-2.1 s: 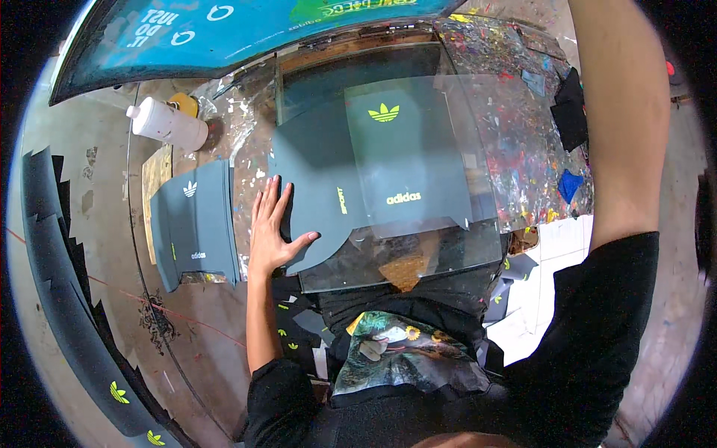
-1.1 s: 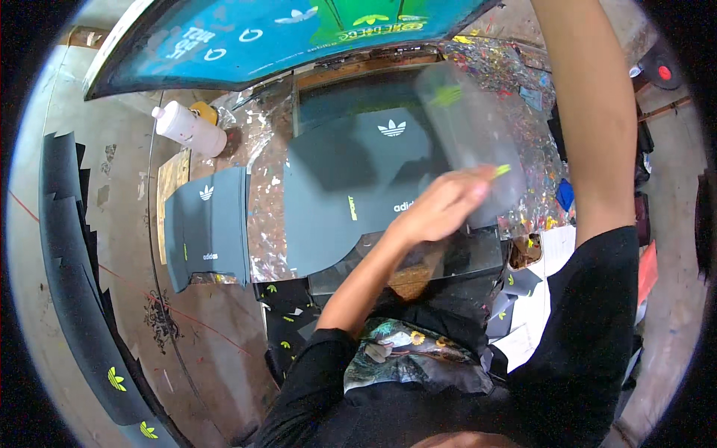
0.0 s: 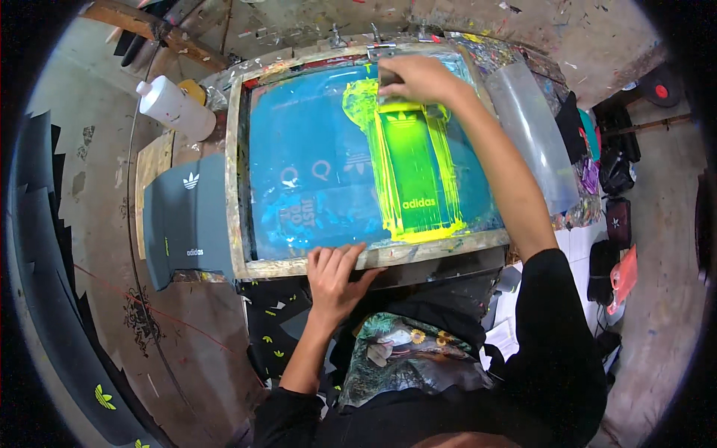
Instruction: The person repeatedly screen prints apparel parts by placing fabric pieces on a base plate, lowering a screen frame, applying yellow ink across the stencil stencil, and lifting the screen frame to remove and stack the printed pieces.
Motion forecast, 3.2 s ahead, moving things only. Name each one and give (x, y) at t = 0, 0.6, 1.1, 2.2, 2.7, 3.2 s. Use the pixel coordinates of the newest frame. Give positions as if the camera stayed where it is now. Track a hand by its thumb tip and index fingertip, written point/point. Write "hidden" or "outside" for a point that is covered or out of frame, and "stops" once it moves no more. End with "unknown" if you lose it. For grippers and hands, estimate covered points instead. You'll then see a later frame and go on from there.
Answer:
wooden screen printing frame with blue mesh: (358, 159) (367, 159) (374, 163) hidden (307, 3) outside
small ink squeegee: (401, 96) (420, 208) (433, 233) hidden hidden hidden
clear plastic sheet with yellow logo: (533, 134) (533, 134) (533, 134) (533, 134) (499, 135) (447, 163)
gray fabric panel with adidas logo: hidden hidden hidden (194, 225) (191, 248) (191, 248)
left hand: (376, 269)/(361, 244) (374, 268)/(363, 247) (375, 261)/(356, 236) (162, 257)/(147, 262) (521, 212)/(518, 179) (327, 225)/(300, 181)
right hand: (382, 92)/(384, 73) (408, 206)/(410, 195) (416, 264)/(421, 221) unknown

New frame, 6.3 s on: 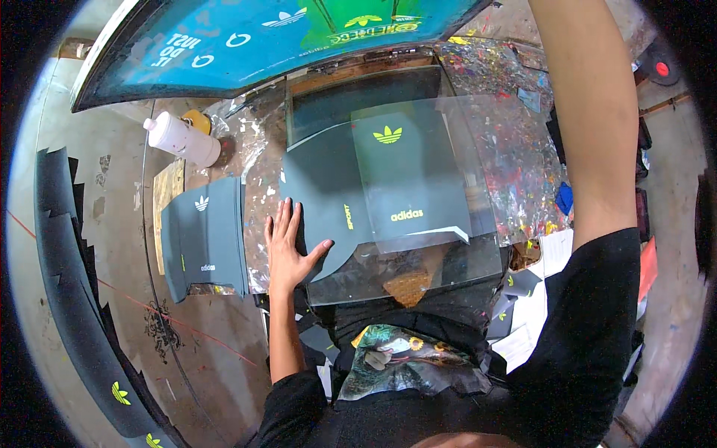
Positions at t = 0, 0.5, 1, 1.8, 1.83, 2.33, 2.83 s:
wooden screen printing frame with blue mesh: hidden (289, 14) (339, 153) (352, 177) (351, 178) (357, 180) (348, 182)
small ink squeegee: hidden hidden (413, 184) (384, 102) (385, 99) (404, 210) (414, 242)
gray fabric panel with adidas logo: (370, 193) (367, 191) (336, 259) hidden hidden hidden hidden
left hand: (329, 243)/(298, 203) (367, 217)/(364, 192) (376, 251)/(305, 194) (371, 279)/(349, 257) (370, 278)/(349, 258) (373, 278)/(351, 258) (368, 271)/(339, 248)

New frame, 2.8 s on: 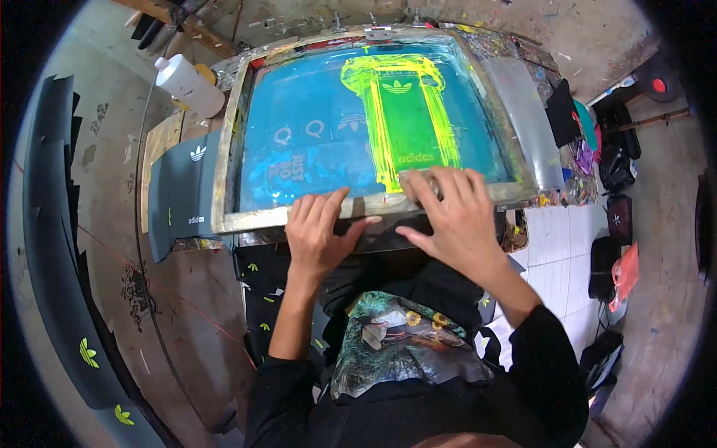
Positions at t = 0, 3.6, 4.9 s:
wooden screen printing frame with blue mesh: (364, 121) hidden (321, 2)
white fabric panel: hidden (371, 156) (385, 115)
left hand: (373, 216)/(348, 185) (325, 204)/(296, 154) (513, 173)/(503, 112)

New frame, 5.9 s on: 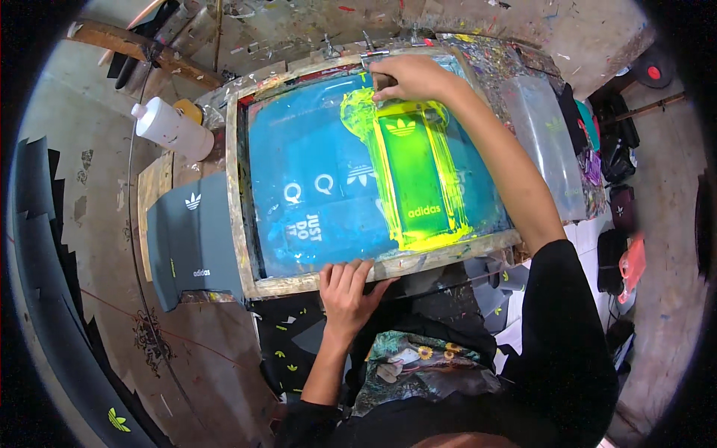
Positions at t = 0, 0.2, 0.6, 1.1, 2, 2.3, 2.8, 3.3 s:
small ink squeegee: (395, 92) (404, 86) (432, 123) (442, 165) (415, 228) (398, 85) (418, 175) (431, 238)
right hand: (378, 100)/(385, 84) (385, 93)/(388, 78) (419, 108)/(439, 99) (437, 141)/(453, 135) (415, 226)/(407, 223) (388, 97)/(386, 85) (404, 181)/(410, 166) (430, 258)/(421, 234)

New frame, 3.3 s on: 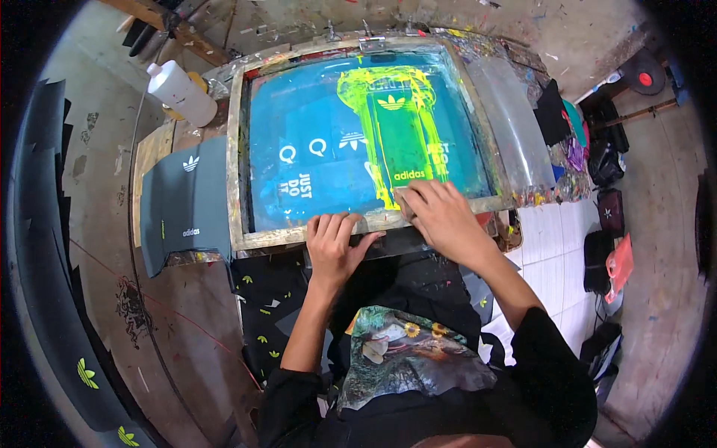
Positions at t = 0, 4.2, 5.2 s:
wooden screen printing frame with blue mesh: (361, 140) outside (361, 135)
small ink squeegee: (414, 198) hidden (407, 154)
left hand: (377, 234)/(356, 218) (384, 180)/(376, 152) (379, 239)/(358, 214)
right hand: (413, 218)/(405, 194) outside (391, 159)/(392, 139)

